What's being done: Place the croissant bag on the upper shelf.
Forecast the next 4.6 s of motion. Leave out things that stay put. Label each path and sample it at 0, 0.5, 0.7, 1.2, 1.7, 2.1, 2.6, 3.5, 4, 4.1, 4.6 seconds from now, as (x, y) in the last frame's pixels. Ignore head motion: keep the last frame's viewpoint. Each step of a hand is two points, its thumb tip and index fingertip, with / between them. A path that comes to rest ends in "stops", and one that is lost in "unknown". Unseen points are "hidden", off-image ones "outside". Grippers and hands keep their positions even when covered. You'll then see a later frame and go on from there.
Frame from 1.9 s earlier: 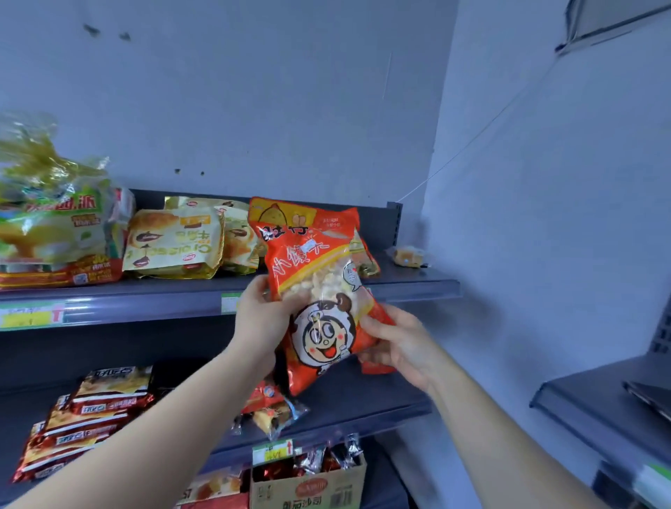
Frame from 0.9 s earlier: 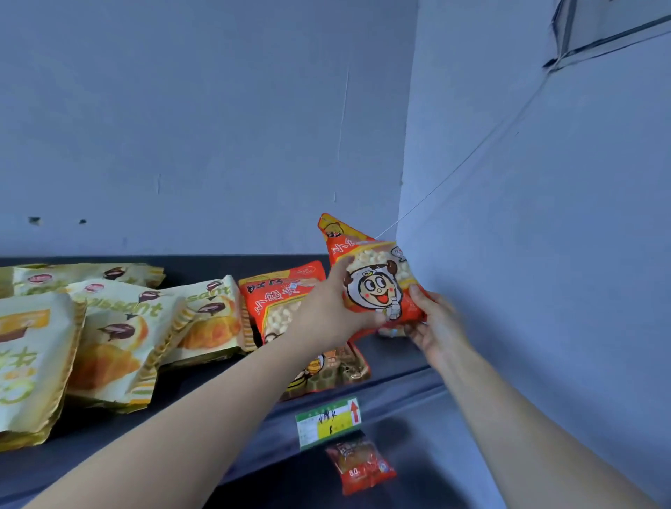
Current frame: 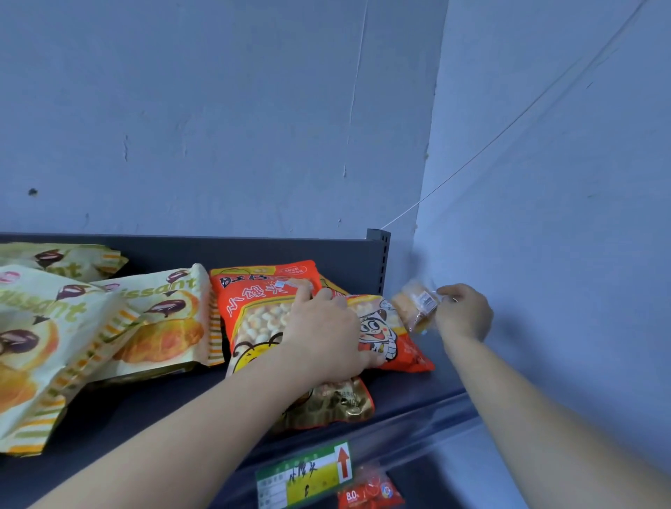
red steamed bun snack bag: (380, 334) (377, 351) (377, 351) (377, 351) (377, 351) (377, 351) (377, 351) hidden hidden hidden hidden
clear-wrapped milk toast packet: (415, 304) (379, 281) (316, 319) outside outside outside outside stops
red bean bread packet: (369, 491) (369, 491) (369, 491) (369, 491) (369, 491) (369, 491) (369, 491) (262, 508) outside stops
left hand: (386, 350)/(341, 329) (353, 339)/(313, 276) (270, 367)/(226, 280) outside outside outside outside outside/(217, 496) outside outside outside
right hand: (454, 304)/(441, 291) (425, 275)/(423, 283) (379, 312)/(384, 325) outside outside outside outside outside outside outside outside

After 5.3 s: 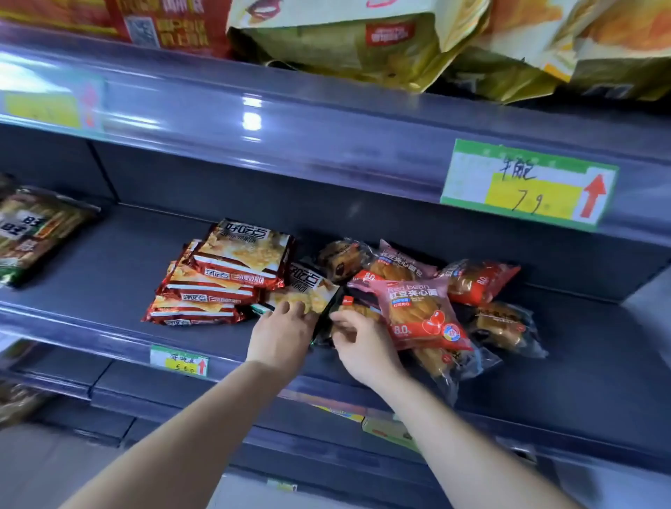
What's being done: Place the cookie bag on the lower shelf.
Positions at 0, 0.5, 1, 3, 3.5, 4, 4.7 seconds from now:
green and white cookie bag: (304, 294) (335, 281) (319, 273) (190, 231) stops
left hand: (307, 335)/(313, 309) (324, 285)/(320, 287) (271, 297)/(263, 275) (79, 241)/(81, 239) outside outside outside
right hand: (337, 333)/(326, 318) (344, 277)/(340, 299) (312, 267)/(345, 257) unknown

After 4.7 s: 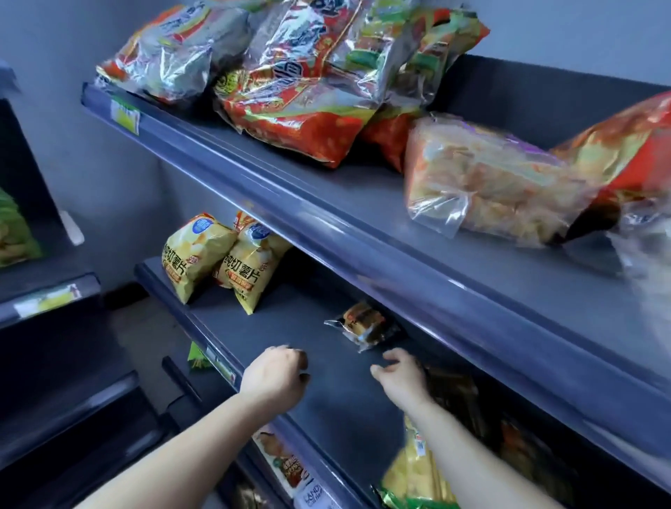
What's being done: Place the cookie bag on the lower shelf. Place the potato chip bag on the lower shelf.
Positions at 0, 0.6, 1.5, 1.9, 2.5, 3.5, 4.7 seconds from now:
clear-wrapped milk toast packet: (363, 324) (358, 324) (536, 500) outside hidden hidden hidden
left hand: (305, 368)/(301, 364) (274, 341)/(274, 341) (476, 488)/(463, 493) outside unknown
right hand: (373, 367)/(381, 358) (362, 329)/(364, 332) outside unknown

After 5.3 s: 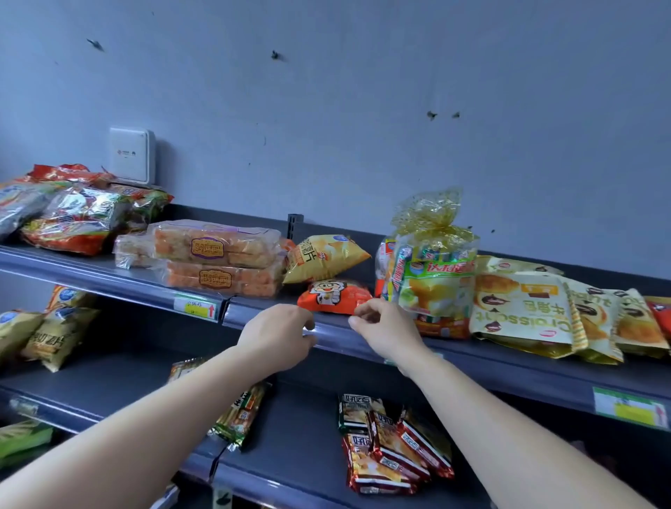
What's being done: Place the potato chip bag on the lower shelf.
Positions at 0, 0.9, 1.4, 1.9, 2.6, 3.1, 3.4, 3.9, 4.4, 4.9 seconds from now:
yellow potato chip bag: (324, 257) (314, 239) (235, 267) (74, 351) outside (25, 337) (36, 340) (26, 325) outside outside
left hand: (318, 330)/(313, 318) (274, 302)/(277, 293) (210, 330)/(208, 326) (38, 422)/(17, 411) outside (23, 349)/(7, 340) (33, 353)/(15, 339) (30, 354)/(26, 336) (49, 319)/(61, 319) (76, 263)/(67, 265)
right hand: (349, 315)/(353, 314) (348, 234)/(347, 232) (288, 231)/(280, 223) (133, 297)/(122, 293) (34, 324)/(21, 320) (63, 329)/(52, 322) (76, 335)/(77, 331) (47, 324)/(64, 313) outside/(5, 271) (122, 221)/(138, 214)

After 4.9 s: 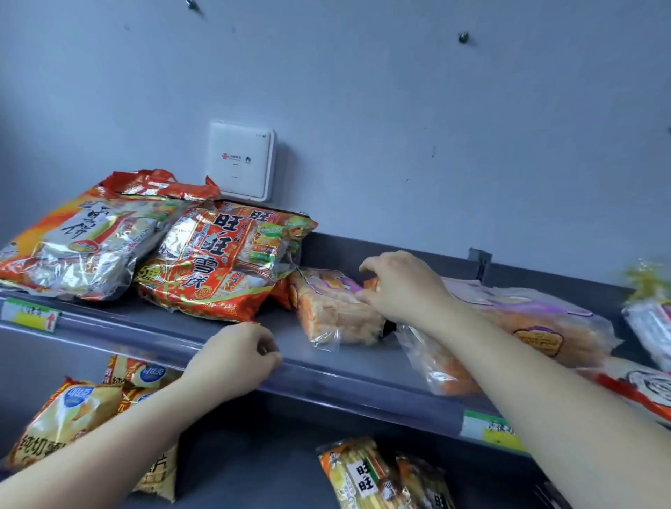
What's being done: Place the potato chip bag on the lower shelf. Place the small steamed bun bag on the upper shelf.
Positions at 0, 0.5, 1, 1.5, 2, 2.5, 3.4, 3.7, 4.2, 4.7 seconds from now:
orange Daliyuan pie bag: (371, 284) (387, 293) (402, 244) (448, 200) (451, 228) (500, 230) outside outside outside outside
red steamed bun snack bag: (634, 386) (634, 386) (634, 386) (634, 386) (634, 386) (634, 386) (634, 386) (634, 386) (634, 386) (659, 374)
left hand: (281, 354)/(276, 362) (335, 320)/(336, 292) (332, 288)/(332, 290) (351, 301)/(351, 284) (385, 204)/(426, 224) (449, 254)/(477, 228) outside outside outside (643, 373)/(645, 368)
right hand: (355, 287)/(361, 270) (413, 278)/(404, 282) (445, 215)/(440, 223) (521, 177)/(513, 180) (535, 238)/(519, 219) (567, 254)/(551, 246) outside outside outside outside

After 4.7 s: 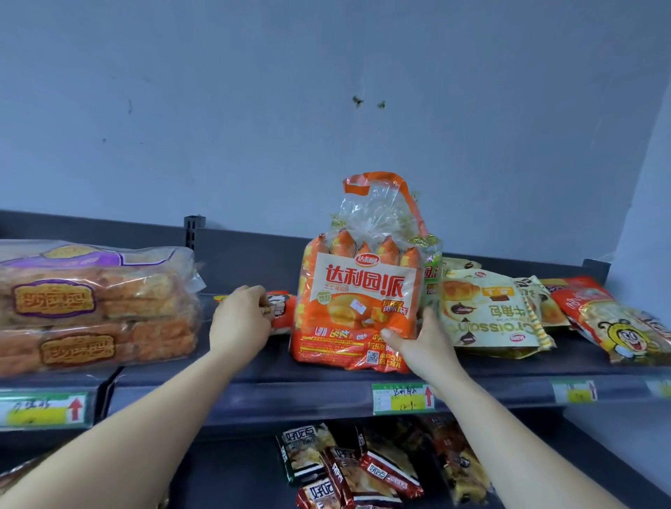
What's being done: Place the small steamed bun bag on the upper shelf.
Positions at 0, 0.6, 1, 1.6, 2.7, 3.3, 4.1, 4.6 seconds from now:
orange Daliyuan pie bag: (359, 299) (344, 297) (390, 339) (390, 339) hidden hidden hidden hidden
red steamed bun snack bag: (275, 311) (319, 203) (430, 239) (537, 231) outside (632, 317) (644, 323) (635, 319)
left hand: (262, 313)/(264, 308) (275, 214)/(275, 222) (362, 260)/(374, 260) (468, 293)/(423, 245) (631, 342)/(613, 343) (610, 338)/(592, 339) (626, 340)/(590, 335) (620, 326)/(582, 319)
right hand: (379, 328)/(405, 311) (348, 324)/(377, 312) (415, 286)/(401, 302) (514, 290)/(519, 259) outside (642, 330)/(641, 317) (639, 331)/(637, 323) (654, 321)/(641, 324)

